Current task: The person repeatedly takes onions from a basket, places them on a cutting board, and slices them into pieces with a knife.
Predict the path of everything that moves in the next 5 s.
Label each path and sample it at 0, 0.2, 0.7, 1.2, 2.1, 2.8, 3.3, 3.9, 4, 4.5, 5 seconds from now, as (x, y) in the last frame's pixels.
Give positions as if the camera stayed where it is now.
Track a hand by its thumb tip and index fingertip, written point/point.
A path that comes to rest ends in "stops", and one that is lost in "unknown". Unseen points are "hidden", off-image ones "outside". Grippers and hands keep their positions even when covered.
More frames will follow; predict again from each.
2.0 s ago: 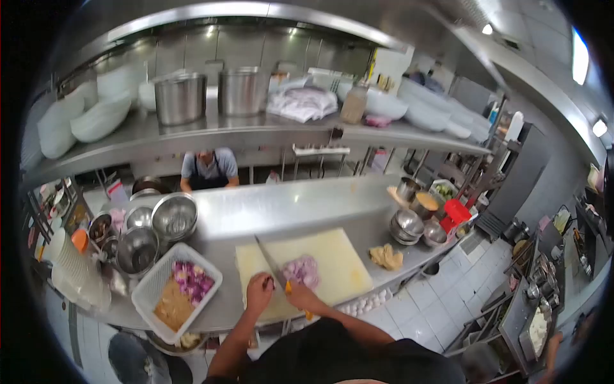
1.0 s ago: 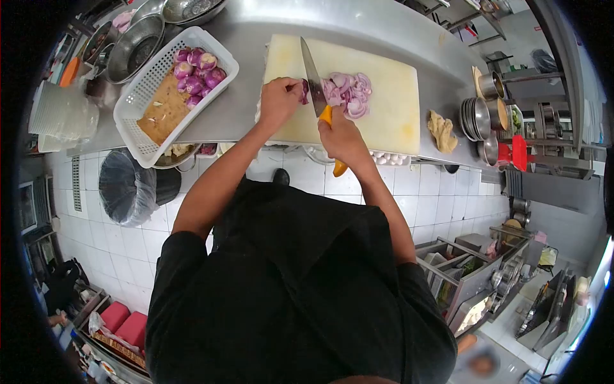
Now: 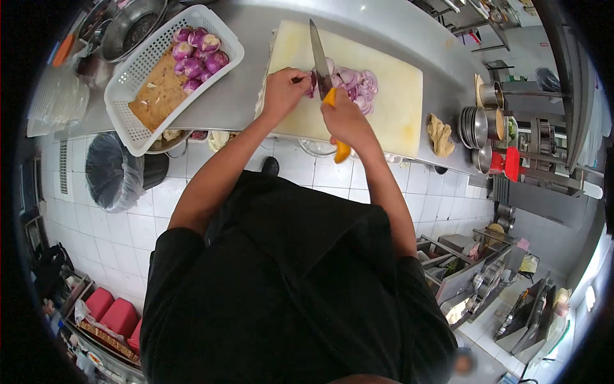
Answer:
chef's knife with orange handle: (325, 83) (327, 97) (325, 79) (317, 81) (318, 78) (318, 91) (326, 93) (324, 99) (321, 96) (315, 91) (334, 81)
right hand: (324, 105)/(333, 102) (329, 122)/(337, 120) (324, 102)/(331, 98) (314, 105)/(322, 101) (317, 104)/(324, 99) (319, 117)/(326, 113) (333, 118)/(337, 112) (326, 125)/(331, 122) (323, 122)/(329, 119) (313, 114)/(321, 107) (333, 106)/(338, 104)

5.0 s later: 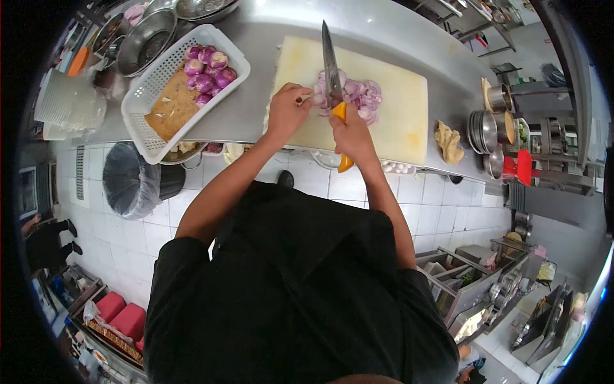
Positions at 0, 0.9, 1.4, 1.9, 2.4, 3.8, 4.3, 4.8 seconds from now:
chef's knife with orange handle: (335, 92) (350, 107) (346, 108) (332, 104) (330, 104) (359, 104) (348, 122) (348, 119)
peeled red onion: (203, 83) (206, 78) (302, 90) (311, 87) (310, 83) hidden (310, 89) (306, 99)
pile of sliced red onion: (353, 97) (371, 101) stops
left hand: (312, 101)/(312, 92) (211, 86)/(207, 69) (308, 97)/(305, 77) (315, 96)/(312, 79) (308, 89)/(308, 76) (306, 73)/(314, 57) (305, 93)/(311, 88) (307, 107)/(308, 94)
right hand: (335, 116)/(341, 114) (349, 127)/(355, 126) (343, 129)/(351, 128) (333, 127)/(344, 125) (332, 128)/(343, 127) (353, 126)/(356, 132) (345, 143)/(349, 149) (346, 138)/(354, 138)

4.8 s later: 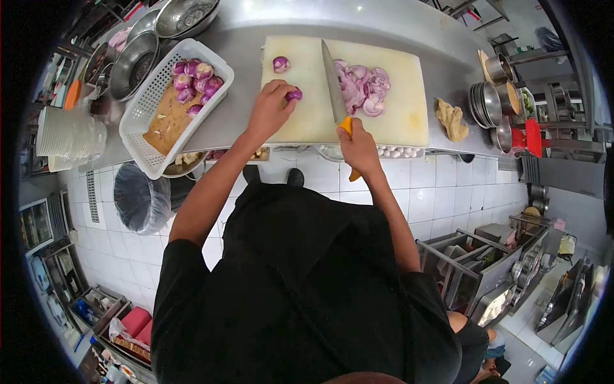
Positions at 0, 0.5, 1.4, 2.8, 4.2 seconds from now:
chef's knife with orange handle: (340, 108) (323, 98) (315, 90) (310, 92) (318, 100)
peeled red onion: (294, 94) (307, 96) (308, 94) (306, 95) (312, 98)
left hand: (295, 103)/(294, 90) (303, 97)/(303, 93) (299, 95)/(300, 92) (299, 93)/(299, 89) (306, 97)/(307, 99)
right hand: (340, 128)/(349, 127) (324, 115)/(336, 112) (316, 113)/(325, 106) (312, 114)/(321, 103) (321, 122)/(327, 118)

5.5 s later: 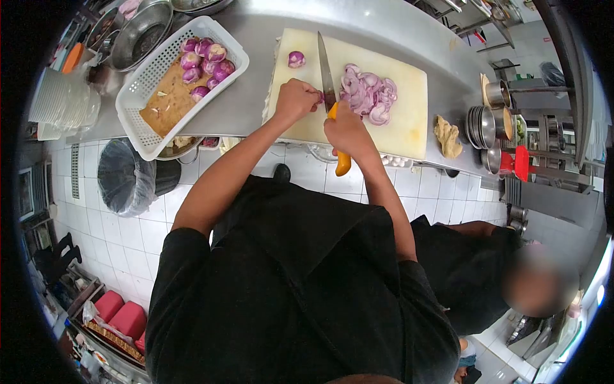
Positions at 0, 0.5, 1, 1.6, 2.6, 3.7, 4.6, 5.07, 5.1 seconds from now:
red onion half: (296, 60) (296, 60) (297, 61) (316, 90) (318, 90) (318, 89) (319, 90) (308, 88) (309, 87)
left hand: (319, 96)/(317, 99) (319, 97)/(316, 100) (300, 63)/(302, 56) (316, 91)/(317, 82) (312, 89)/(314, 84) (311, 88)/(313, 83) (312, 90)/(317, 80) (308, 81)/(306, 83) (310, 82)/(307, 85)
right hand: (331, 121)/(337, 116) (322, 117)/(329, 115) (322, 119)/(330, 119) (336, 118)/(345, 116) (325, 108)/(338, 101) (330, 109)/(339, 104) (334, 109)/(342, 106) (331, 115)/(339, 115) (330, 116)/(338, 116)

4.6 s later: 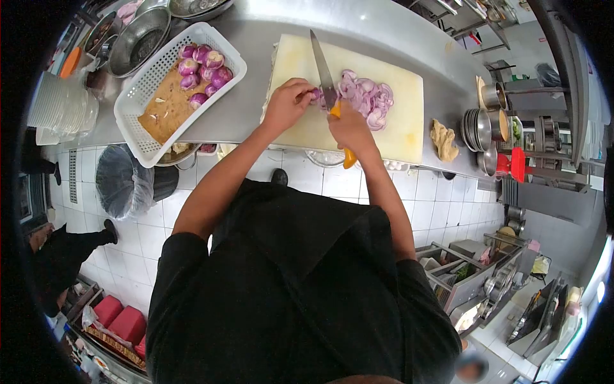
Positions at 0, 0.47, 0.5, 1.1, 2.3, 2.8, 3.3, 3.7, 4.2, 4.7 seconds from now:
chef's knife with orange handle: (331, 96) (328, 105) (328, 104) (327, 100) (317, 95) (322, 99) (323, 101) (319, 99) (323, 103) (319, 92)
right hand: (331, 116)/(339, 113) (328, 122)/(337, 121) (327, 123)/(336, 122) (325, 118)/(333, 115) (319, 117)/(326, 112) (324, 119)/(329, 114) (326, 121)/(331, 117) (318, 122)/(325, 117) (327, 124)/(331, 120) (320, 113)/(326, 107)

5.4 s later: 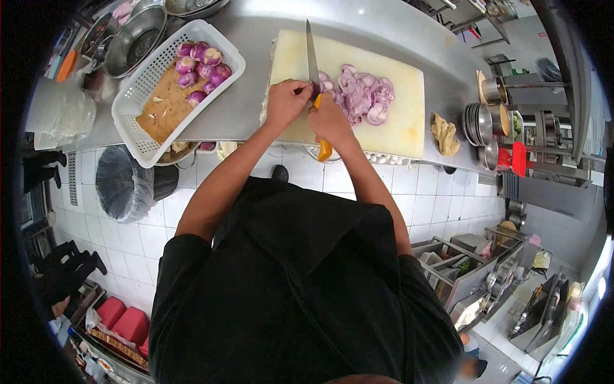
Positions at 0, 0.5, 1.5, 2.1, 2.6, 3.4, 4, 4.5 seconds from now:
chef's knife with orange handle: (316, 86) (321, 100) (337, 89) (346, 106) (343, 101) (324, 99) (312, 96) (332, 95)
peeled red onion with pale end: (212, 57) (212, 57) (212, 57) (211, 54) (310, 81) (308, 87) (309, 88) (296, 72)
left hand: (309, 87)/(308, 85) (309, 88)/(309, 85) (314, 97)/(314, 88) (223, 56)/(207, 46) (311, 91)/(311, 69) (304, 92)/(303, 78) (304, 94)/(304, 80) (296, 81)/(300, 61)
right hand: (312, 111)/(321, 105) (326, 123)/(329, 116) (332, 108)/(337, 109) (344, 125)/(350, 124) (339, 119)/(347, 119) (322, 119)/(335, 119) (311, 119)/(323, 113) (328, 114)/(333, 119)

